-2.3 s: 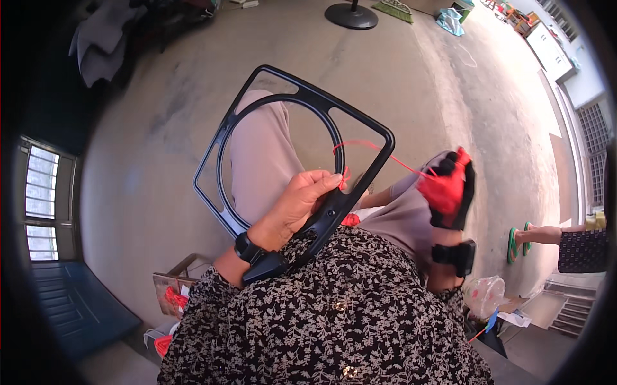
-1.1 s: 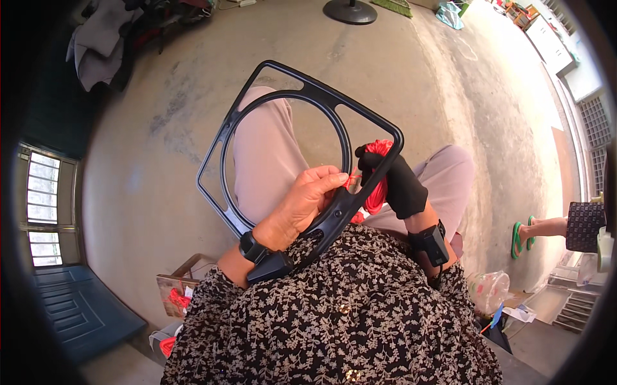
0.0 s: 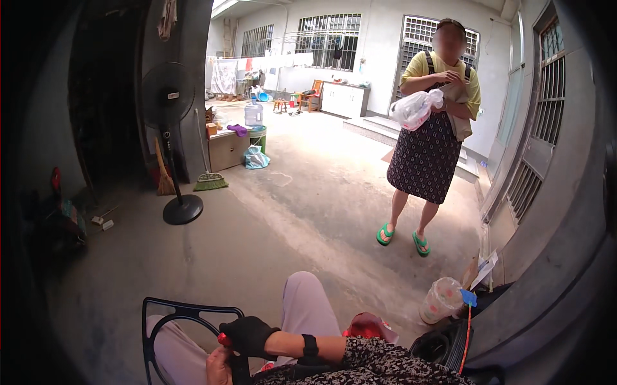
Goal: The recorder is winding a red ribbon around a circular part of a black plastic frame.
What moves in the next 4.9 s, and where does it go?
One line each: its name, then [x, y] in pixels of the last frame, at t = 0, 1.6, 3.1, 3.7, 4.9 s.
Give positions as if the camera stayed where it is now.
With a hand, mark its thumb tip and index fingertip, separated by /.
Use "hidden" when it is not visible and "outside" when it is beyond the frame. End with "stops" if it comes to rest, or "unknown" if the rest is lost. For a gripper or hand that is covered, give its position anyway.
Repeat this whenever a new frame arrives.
black plastic frame with circular ring: [191, 354] [198, 359] [190, 367] [179, 377] [177, 376]
bundle of red ribbon: [225, 340] [260, 349] [285, 322] [268, 274] [273, 279]
left hand: [223, 347]/[236, 347] [233, 347]/[237, 349] [227, 347]/[236, 349] [208, 346]/[217, 350] [204, 350]/[211, 350]
right hand: [234, 348]/[229, 337] [252, 357]/[244, 344] [269, 292]/[261, 302] [265, 279]/[265, 286] [255, 269]/[255, 271]

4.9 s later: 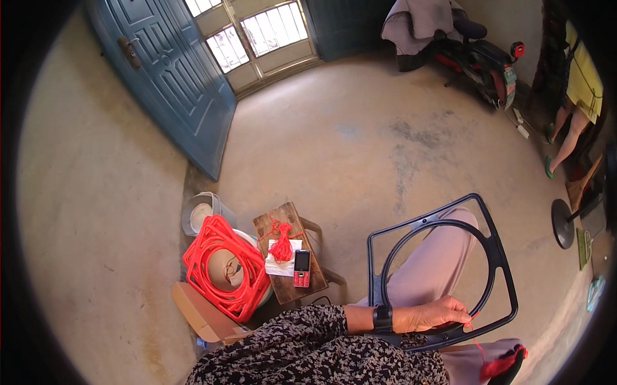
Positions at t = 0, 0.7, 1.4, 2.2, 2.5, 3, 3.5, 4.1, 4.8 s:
black plastic frame with circular ring: [440, 274] [444, 281] [441, 281] [445, 279] [447, 281] [445, 279] [444, 278] [449, 290] [442, 275]
bundle of red ribbon: [501, 364] [483, 330] [487, 324] [486, 367] [477, 335] [468, 338] outside [471, 307] [499, 338]
left hand: [471, 318]/[468, 324] [470, 330]/[461, 338] [470, 328]/[464, 333] [460, 317]/[458, 320] [460, 312]/[457, 317] [459, 310]/[456, 316] [461, 309]/[460, 315] [470, 339]/[467, 345] [468, 321]/[461, 326]
right hand: [517, 348]/[514, 343] [476, 317]/[481, 305] [487, 325]/[492, 311] [503, 359]/[499, 352] [482, 323]/[482, 311] [472, 326]/[471, 324] outside [484, 327]/[486, 307] [522, 340]/[518, 331]

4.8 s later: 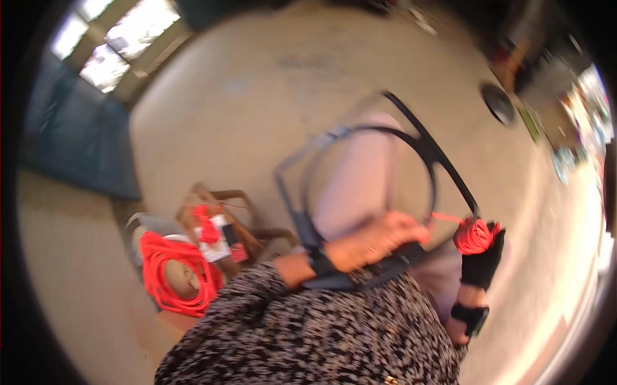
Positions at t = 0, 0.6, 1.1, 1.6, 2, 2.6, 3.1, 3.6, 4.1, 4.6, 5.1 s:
black plastic frame with circular ring: [371, 193] [379, 197] [380, 196] [376, 195] [380, 197] [384, 206] [371, 194] [356, 191] [343, 189] [342, 187] [344, 197]
bundle of red ribbon: [474, 236] [489, 301] [437, 251] [432, 261] [430, 262] [449, 221] [443, 234] [434, 221] [477, 219] [524, 242] [467, 241]
left hand: [426, 233]/[421, 241] [419, 231]/[419, 234] [416, 229]/[414, 229] [415, 229]/[416, 223] [416, 230]/[419, 227] [434, 253]/[432, 260] [434, 233]/[434, 240] [419, 227]/[414, 237] [407, 217]/[406, 226] [401, 207]/[404, 207] [404, 216]/[405, 220]
right hand: [503, 232]/[494, 223] [510, 283]/[507, 280] [444, 232]/[440, 225] [437, 241]/[433, 234] [436, 242]/[431, 237] [452, 223]/[453, 212] [440, 199]/[421, 199] [451, 186]/[433, 184] [495, 191]/[489, 193] [520, 208]/[513, 204] [474, 228]/[471, 218]

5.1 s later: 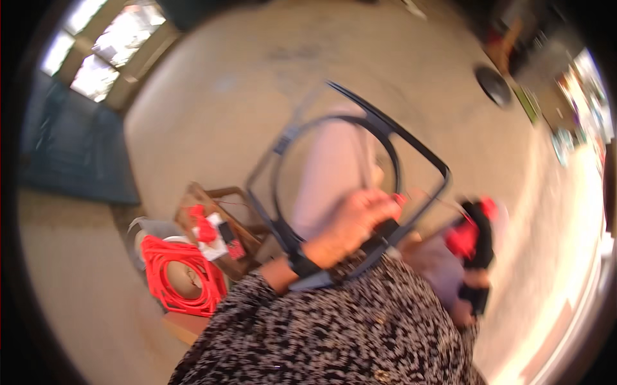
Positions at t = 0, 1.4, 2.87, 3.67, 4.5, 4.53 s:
black plastic frame with circular ring: [339, 187] [363, 186] stops
bundle of red ribbon: [467, 232] [405, 188] [490, 286] [428, 230] stops
left hand: [399, 206]/[401, 210] [421, 223]/[422, 233] [402, 210]/[404, 214] [408, 213]/[408, 220] stops
right hand: [473, 219]/[471, 208] [428, 215]/[422, 210] [505, 267]/[499, 268] [424, 225]/[425, 222] [433, 222]/[431, 214] [435, 222]/[433, 212]

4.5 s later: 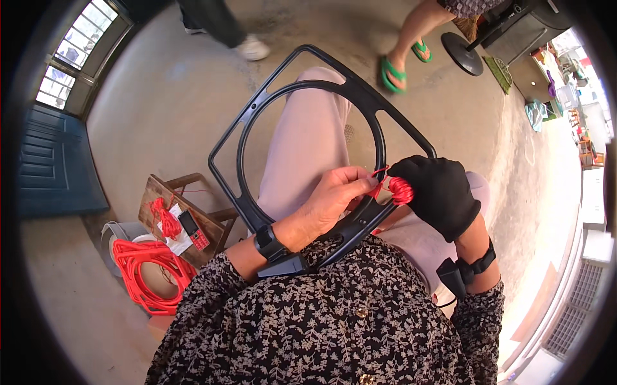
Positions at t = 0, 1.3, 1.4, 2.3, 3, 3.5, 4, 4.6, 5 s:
bundle of red ribbon: [399, 191] [386, 196] [384, 194] [397, 203] [418, 217] [409, 226] [404, 217] stops
left hand: [372, 180]/[376, 185] [374, 180]/[376, 187] [374, 179]/[376, 186] [370, 180]/[374, 186] [370, 176]/[375, 184] [373, 181]/[378, 191] [374, 182]/[377, 193] [370, 188]/[374, 194] [369, 194]/[368, 202]
right hand: [405, 184]/[401, 173] [394, 199]/[390, 179] [393, 202]/[387, 177] [390, 187]/[388, 181] [432, 187]/[421, 199] [411, 197]/[403, 207] [385, 217]/[393, 193] [378, 216]/[384, 195] [379, 224]/[383, 202]

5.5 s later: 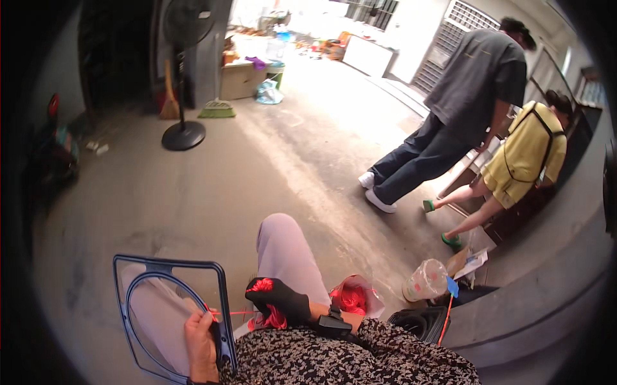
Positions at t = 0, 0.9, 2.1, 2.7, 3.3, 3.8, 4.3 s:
black plastic frame with circular ring: [174, 320] [168, 305] [163, 320] [183, 314] [172, 316] stops
bundle of red ribbon: [266, 300] [262, 298] [296, 283] [199, 292] [223, 274] [327, 263] [267, 279]
left hand: [209, 315]/[212, 312] [206, 316]/[208, 305] [197, 305]/[200, 309] [226, 308]/[229, 302] [215, 308]/[220, 310] [208, 308]/[211, 308] [205, 306]/[211, 309]
right hand: [249, 295]/[255, 300] [247, 298]/[255, 303] [288, 254]/[280, 260] [200, 280]/[191, 276] [236, 264]/[221, 262] [331, 232]/[315, 243] [255, 282]/[256, 279]

